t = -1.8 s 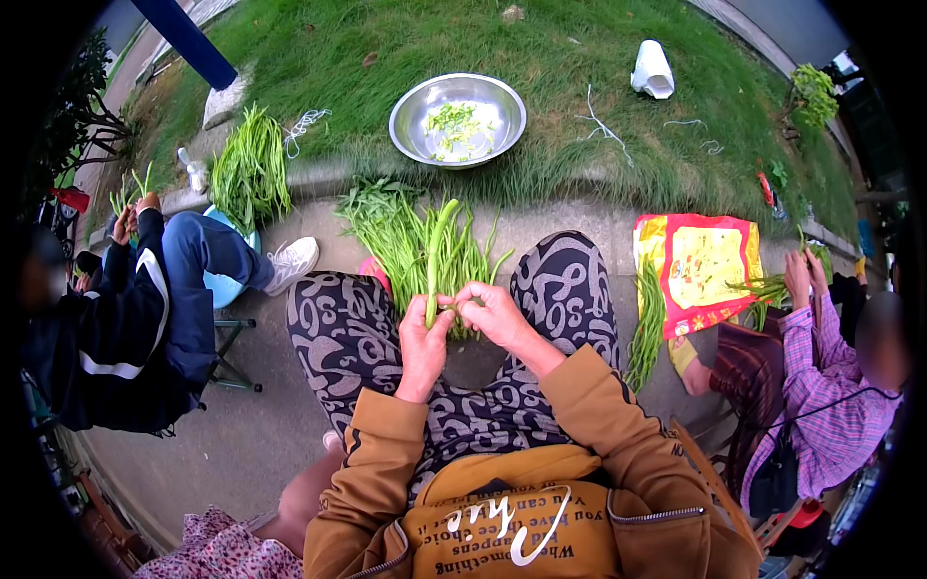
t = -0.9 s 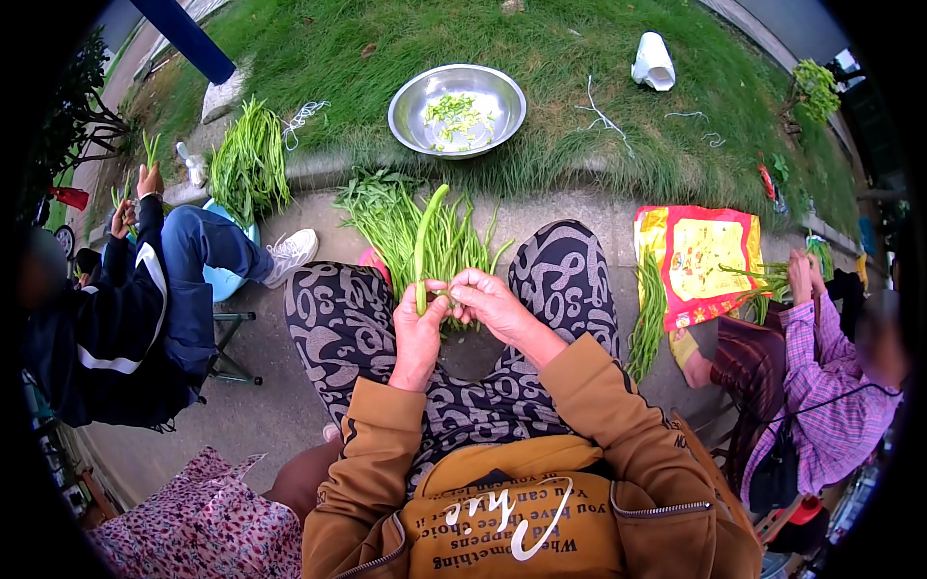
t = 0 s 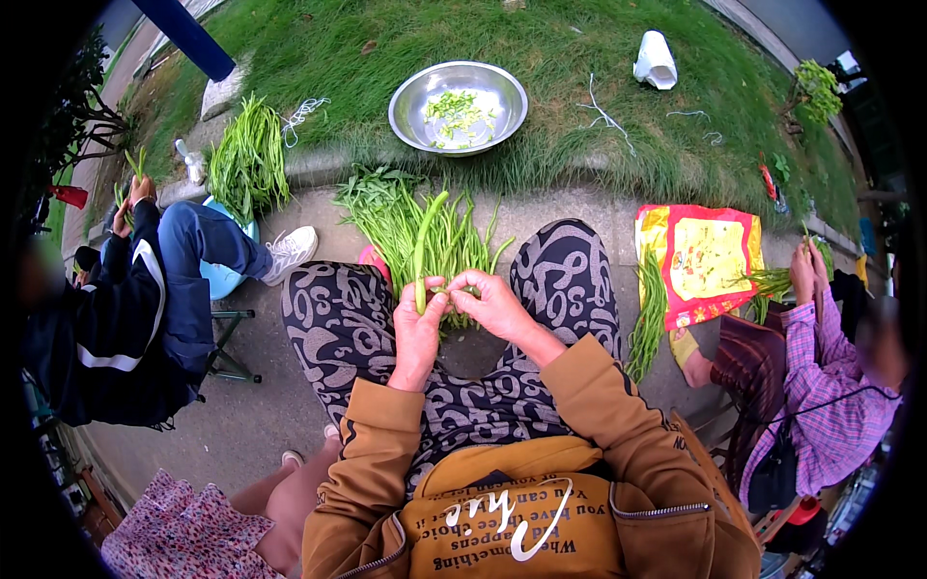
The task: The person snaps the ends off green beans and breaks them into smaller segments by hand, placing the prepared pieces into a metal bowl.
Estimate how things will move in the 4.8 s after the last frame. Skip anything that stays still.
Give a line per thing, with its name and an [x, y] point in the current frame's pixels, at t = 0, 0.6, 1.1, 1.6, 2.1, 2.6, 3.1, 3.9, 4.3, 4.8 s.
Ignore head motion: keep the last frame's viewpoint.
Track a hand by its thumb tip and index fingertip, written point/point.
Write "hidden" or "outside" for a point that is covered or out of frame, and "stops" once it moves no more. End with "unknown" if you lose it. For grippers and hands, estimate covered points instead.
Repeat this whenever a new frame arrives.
long green bean stalk: [420, 246] [430, 246] [415, 244] [430, 246] [428, 245] [431, 247] [417, 244] [443, 254] stops
right hand: [453, 297]/[453, 295] [456, 295]/[456, 298] [467, 274]/[460, 277] [454, 291]/[454, 290] [459, 290]/[454, 292] [453, 291]/[452, 290] [471, 271]/[465, 269] [455, 297]/[454, 292] stops

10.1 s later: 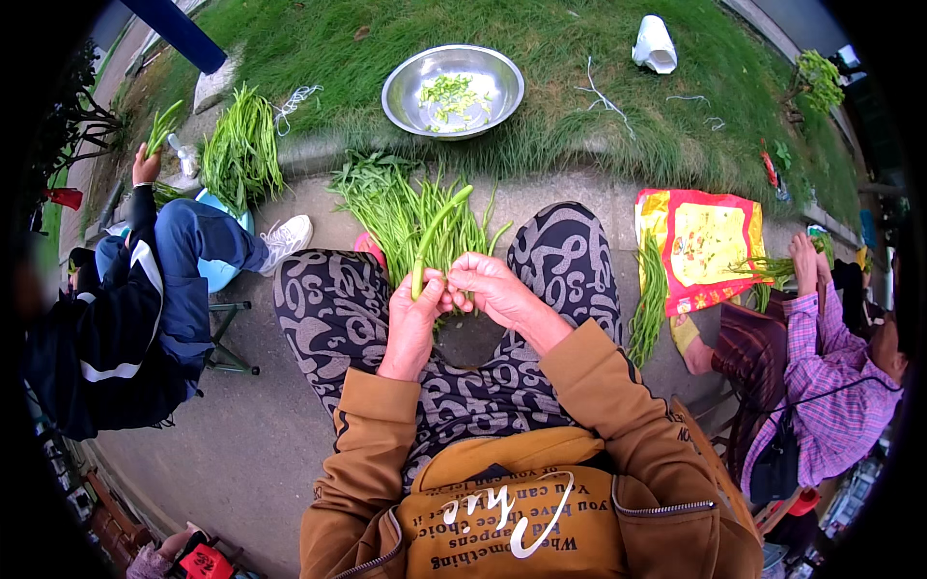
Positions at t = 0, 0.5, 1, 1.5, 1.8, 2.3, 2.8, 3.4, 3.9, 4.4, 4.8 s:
long green bean stalk: [427, 237] [407, 238] [404, 238] [404, 240] [407, 242] [425, 244] [424, 244] [436, 247] [429, 243] [430, 236] [402, 233]
left hand: [439, 278]/[443, 280] [425, 276]/[426, 274] [423, 276]/[423, 273] [423, 276]/[424, 274] [426, 277]/[425, 274] [439, 281]/[442, 275] [437, 281]/[438, 276] stops
right hand: [455, 272]/[454, 278] [471, 260]/[467, 257] [474, 250]/[465, 252] [494, 185]/[472, 197] [521, 157]/[501, 152] [446, 277]/[443, 275] [447, 278]/[447, 285] [448, 279]/[456, 276] [440, 282]/[450, 280] [442, 281]/[450, 280] [447, 272]/[447, 276]

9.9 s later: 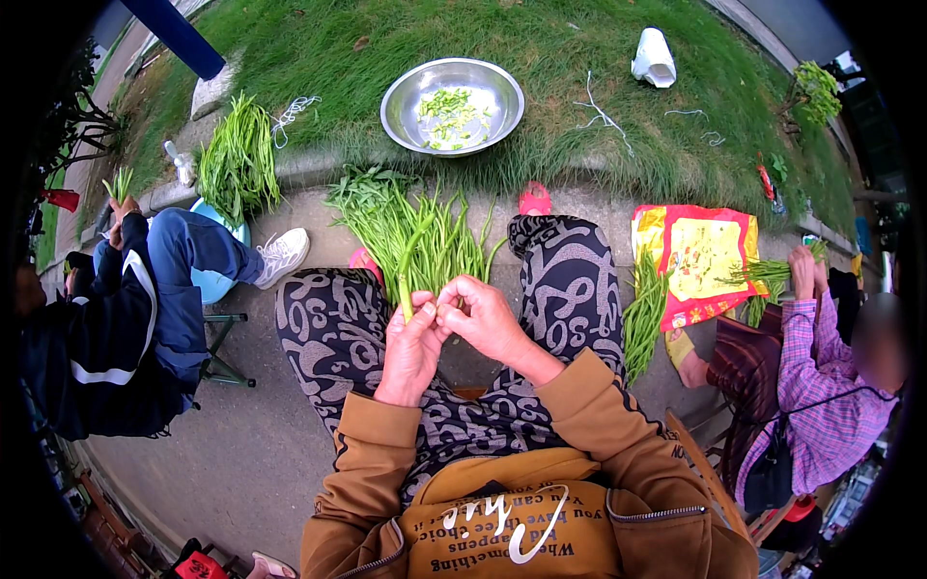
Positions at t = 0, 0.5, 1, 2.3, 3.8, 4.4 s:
long green bean stalk: [401, 269] [391, 269] [401, 268] [382, 270] [389, 253] [385, 252]
left hand: [428, 307]/[427, 295] [425, 305]/[423, 294] [423, 306]/[422, 295] [418, 300]/[417, 298] [412, 299]/[418, 292] [410, 299]/[417, 298]
right hand: [442, 312]/[447, 307] [438, 312]/[444, 307] [438, 318]/[444, 310] [448, 297]/[447, 296] [435, 226]/[418, 246] [443, 266]/[438, 263]

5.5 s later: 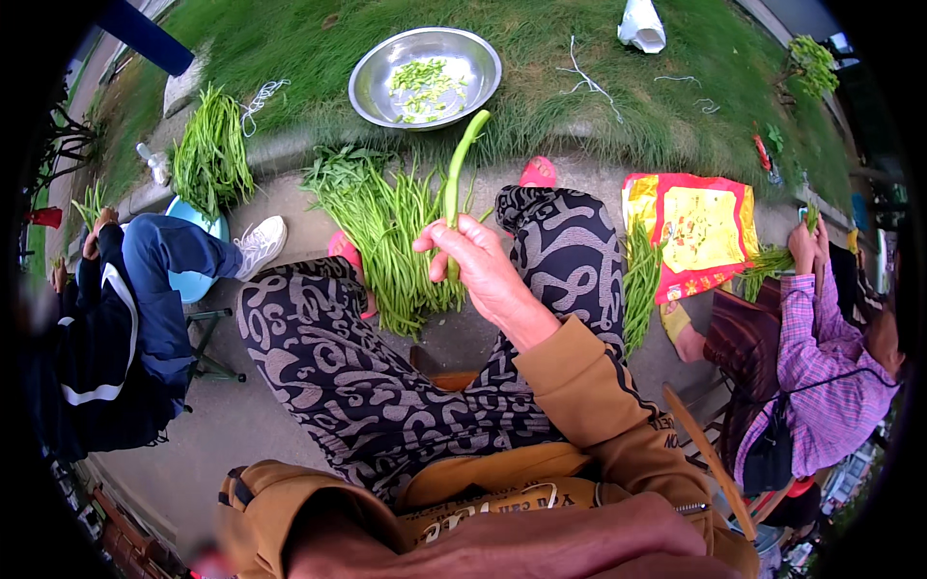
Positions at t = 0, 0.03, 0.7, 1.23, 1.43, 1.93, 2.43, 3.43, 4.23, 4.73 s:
long green bean stalk: [452, 188] [448, 188] [466, 173] [570, 164] [564, 165] [558, 168] [561, 166] [571, 162] stops
metal bowl: [424, 78] [424, 78] [424, 78] [424, 78] [424, 78] [424, 78] [424, 78] [424, 78] [427, 82] [453, 183]
left hand: outside/[717, 572] outside/[728, 568] [701, 565]/[711, 543] [535, 447]/[551, 426] [512, 428]/[526, 410] [491, 426]/[505, 411] [491, 425]/[504, 411] [412, 125]/[408, 126] [400, 113]/[405, 121] [406, 241]/[403, 232]
right hand: [435, 228]/[426, 236] [432, 231]/[423, 238] [452, 214]/[440, 219] [549, 164]/[537, 163] [542, 168]/[532, 166] [539, 170]/[527, 171] [542, 170]/[529, 169] [557, 174]/[543, 173] unknown

